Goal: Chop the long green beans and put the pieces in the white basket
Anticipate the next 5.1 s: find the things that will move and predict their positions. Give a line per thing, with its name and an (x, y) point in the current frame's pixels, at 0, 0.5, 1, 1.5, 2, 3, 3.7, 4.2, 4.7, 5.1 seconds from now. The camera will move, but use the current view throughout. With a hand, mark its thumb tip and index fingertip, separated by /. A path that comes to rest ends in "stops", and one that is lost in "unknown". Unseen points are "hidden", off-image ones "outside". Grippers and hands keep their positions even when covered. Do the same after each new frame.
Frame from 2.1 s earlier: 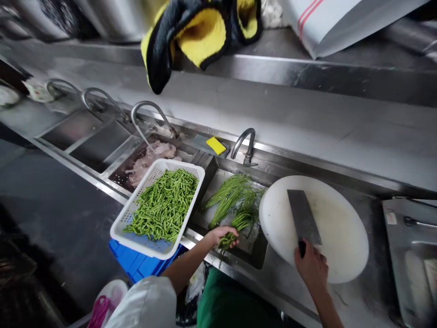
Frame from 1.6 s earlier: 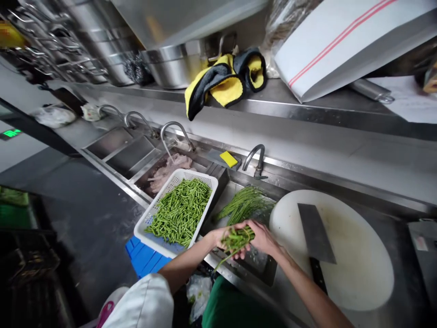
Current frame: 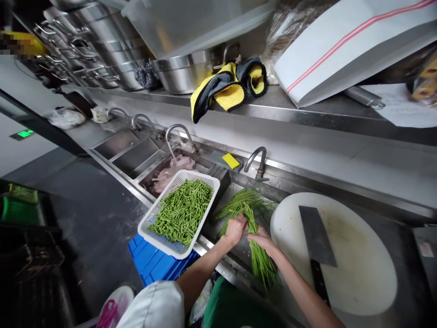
bunch of long green beans: (258, 244) (260, 244) (258, 232) (249, 231) (251, 236) (250, 233) (248, 233) (252, 243) stops
left hand: (246, 224)/(247, 226) (213, 198)/(213, 199) outside (250, 237)/(252, 224) (255, 217)/(252, 224) (256, 228)/(254, 217) (251, 226)/(252, 224) (253, 225)/(253, 224) (256, 230)/(255, 225) (260, 232)/(255, 230)

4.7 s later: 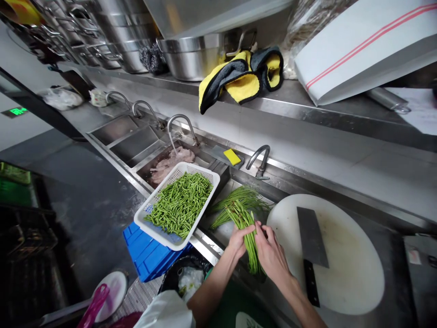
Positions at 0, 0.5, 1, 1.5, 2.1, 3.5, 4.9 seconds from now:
bunch of long green beans: (247, 235) (249, 237) (253, 251) (253, 252) (255, 224) (247, 218) (247, 220)
left hand: (255, 227)/(255, 222) (259, 230)/(254, 227) (268, 249)/(263, 231) (265, 234)/(257, 220) (259, 221)/(264, 209) (263, 217)/(254, 212) (264, 225)/(259, 219)
right hand: (260, 239)/(254, 221) (260, 238)/(254, 229) (236, 221)/(237, 226) (246, 226)/(242, 225) (249, 236)/(253, 236) (252, 211)/(251, 212) (257, 203)/(257, 207)

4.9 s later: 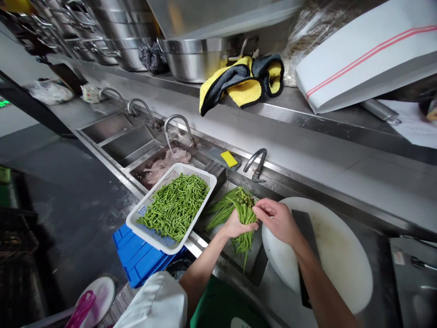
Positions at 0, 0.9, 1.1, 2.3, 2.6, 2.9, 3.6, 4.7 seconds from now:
cleaver with black handle: (305, 239) (305, 239) (305, 239) (305, 239) (305, 239) (305, 239) (318, 248) (339, 259)
bunch of long green beans: (244, 223) (246, 223) (247, 226) (237, 225) (228, 222) (233, 219) (230, 220) hidden
left hand: (261, 229)/(256, 222) (260, 234)/(258, 227) (259, 239)/(257, 234) (247, 228)/(249, 220) (238, 219)/(238, 219) (247, 223)/(248, 218) (238, 231)/(234, 227) unknown
right hand: (255, 207)/(254, 211) (258, 210)/(257, 208) (260, 204)/(256, 199) (289, 206)/(285, 210) (282, 206)/(279, 209) (247, 207)/(242, 210) (313, 288)/(315, 267) (337, 274)/(335, 281)

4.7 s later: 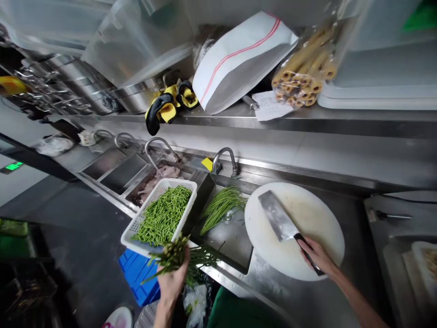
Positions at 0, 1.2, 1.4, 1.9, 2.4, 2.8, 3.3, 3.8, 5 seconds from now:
cleaver with black handle: (281, 221) (319, 228) (319, 225) (324, 227) (327, 226) (329, 226) (329, 226) (308, 221) (341, 223)
bunch of long green beans: hidden (268, 223) (269, 221) (268, 223) (273, 225) (272, 223) (271, 221) (265, 222) (264, 198)
right hand: (297, 239)/(300, 247) (326, 268)/(323, 262) (322, 259)/(320, 253) (325, 259)/(324, 260) (328, 258)/(326, 260) (327, 258)/(326, 260) (330, 259)/(327, 261) (315, 258)/(311, 259) (353, 261)/(352, 267)

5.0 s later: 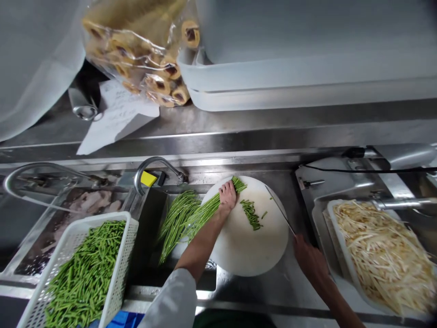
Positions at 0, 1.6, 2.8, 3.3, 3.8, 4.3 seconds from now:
cleaver with black handle: (281, 211) outside hidden (283, 220) (284, 225) (284, 225)
bunch of long green beans: (214, 206) (202, 237) (219, 209) (240, 226) (236, 230) (237, 227)
trimmed green bean ends: (251, 215) outside hidden hidden hidden hidden
left hand: (239, 190)/(232, 179) outside (240, 196)/(228, 184) (271, 228)/(259, 207) (264, 220)/(256, 209) (253, 209)/(256, 210)
right hand: (295, 240)/(295, 243) outside unknown

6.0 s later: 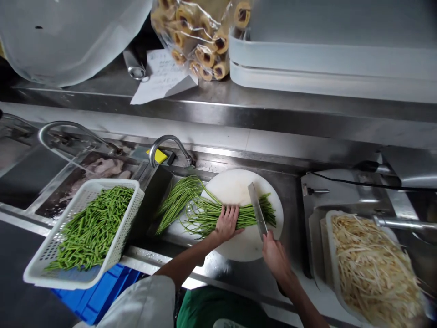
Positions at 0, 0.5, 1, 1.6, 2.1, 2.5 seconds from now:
cleaver with black handle: (258, 212) (256, 208) (243, 207) (238, 213) (242, 212) (229, 214)
left hand: (245, 228)/(239, 206) (242, 233)/(234, 203) (235, 231)/(231, 208) (228, 237)/(223, 207) (232, 227)/(221, 205) (224, 231)/(217, 211)
right hand: (268, 239)/(266, 239) (262, 228)/(262, 231) (252, 233)/(250, 232) (243, 237)/(242, 238) (250, 235)/(251, 237) (242, 240)/(240, 233)

